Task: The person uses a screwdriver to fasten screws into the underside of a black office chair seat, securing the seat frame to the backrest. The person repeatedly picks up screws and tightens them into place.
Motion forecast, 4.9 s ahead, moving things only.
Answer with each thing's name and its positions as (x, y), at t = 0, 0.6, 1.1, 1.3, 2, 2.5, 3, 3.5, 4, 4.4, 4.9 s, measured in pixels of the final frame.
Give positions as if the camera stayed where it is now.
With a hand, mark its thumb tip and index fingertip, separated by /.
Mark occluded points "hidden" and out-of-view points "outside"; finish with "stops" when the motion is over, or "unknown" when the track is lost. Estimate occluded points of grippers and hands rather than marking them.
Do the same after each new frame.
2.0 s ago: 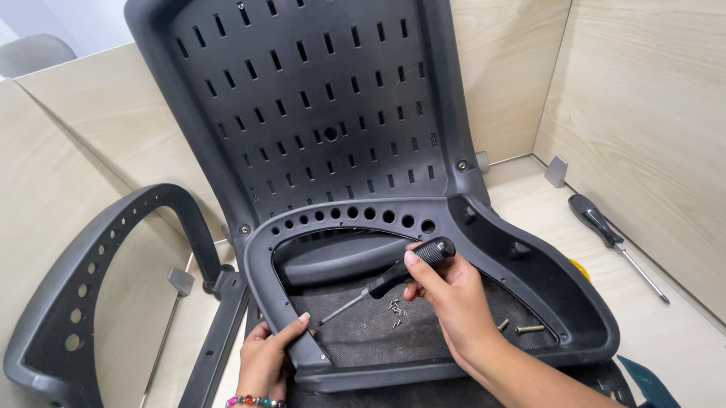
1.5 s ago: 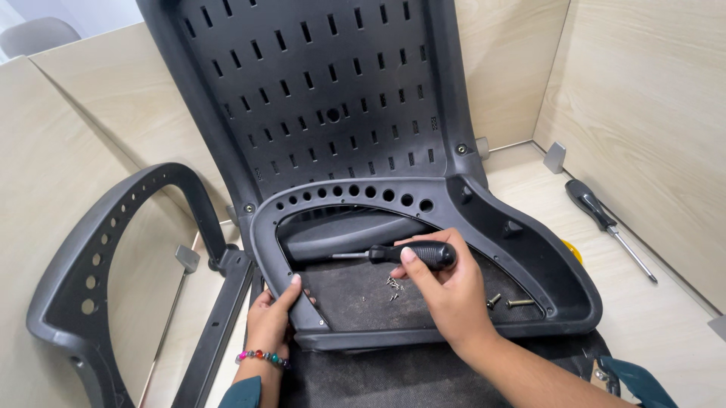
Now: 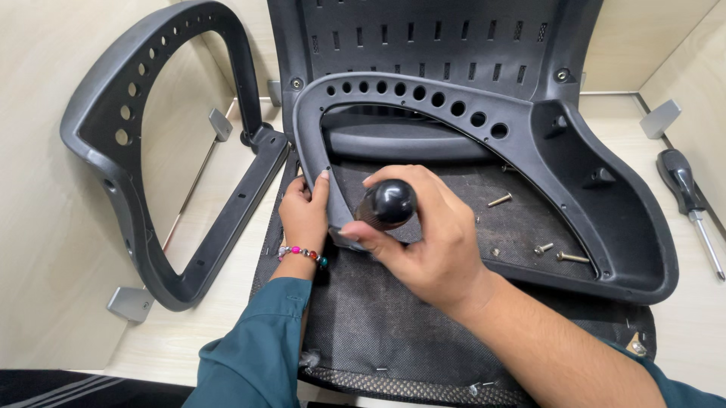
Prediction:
black-handled screwdriver: (383, 207) (396, 203) (374, 178) (370, 158) (351, 186) (363, 183) (356, 183) (365, 167) (357, 173) (349, 175) (358, 166)
left hand: (324, 173)/(317, 179) (324, 174)/(315, 178) (324, 172)/(314, 177) (324, 172)/(314, 178) (328, 174)/(318, 178) (337, 192)/(307, 175) (354, 229)/(366, 203) (374, 218)/(356, 197) (368, 216)/(379, 199) (374, 224)/(366, 191) (371, 211)/(363, 185)
right hand: (346, 238)/(378, 189) (352, 220)/(390, 190) (375, 203)/(368, 156) (372, 182)/(362, 150) (380, 176)/(331, 179) (373, 181)/(348, 166) (370, 158)/(330, 173) (358, 181)/(359, 144) (372, 159)/(333, 155) (360, 180)/(327, 159) (357, 183)/(336, 142)

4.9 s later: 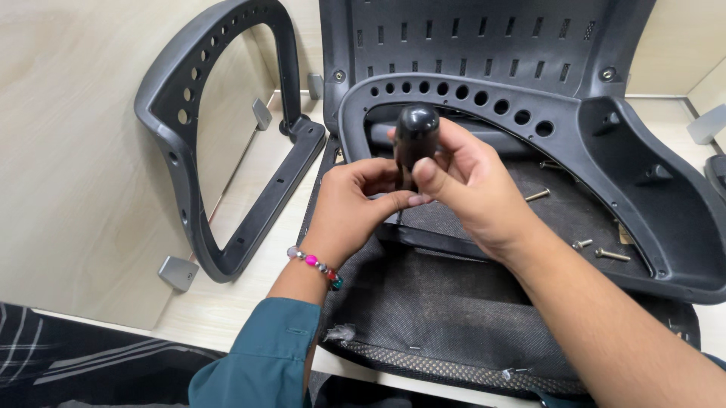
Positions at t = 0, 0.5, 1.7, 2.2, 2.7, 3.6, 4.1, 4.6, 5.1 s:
black-handled screwdriver: (412, 153) (407, 164) (424, 156) (409, 177) (401, 164) (418, 157) (422, 157) (424, 150) (411, 157)
left hand: (418, 199)/(411, 174) (409, 209)/(418, 184) (387, 208)/(397, 191) (398, 155)/(415, 101) (429, 171)/(392, 140) (451, 174)/(432, 123) (441, 173)/(446, 116) (452, 164)/(429, 120) (412, 174)/(425, 129)
right hand: (419, 163)/(394, 128) (421, 166)/(390, 153) (457, 145)/(401, 159) (443, 141)/(393, 190) (417, 174)/(402, 163) (403, 200)/(404, 174) (415, 190)/(408, 166) (402, 181)/(404, 160) (404, 198)/(398, 182)

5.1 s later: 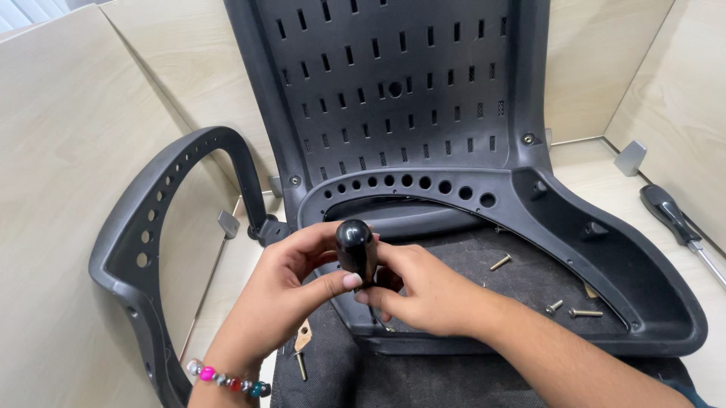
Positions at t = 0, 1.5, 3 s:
black-handled screwdriver: (358, 258) (437, 247) (378, 258)
left hand: (360, 281)/(365, 231) (352, 299)/(301, 255) (353, 297)/(301, 256)
right hand: (362, 299)/(354, 281) (389, 275)/(391, 260) (376, 300)/(365, 273)

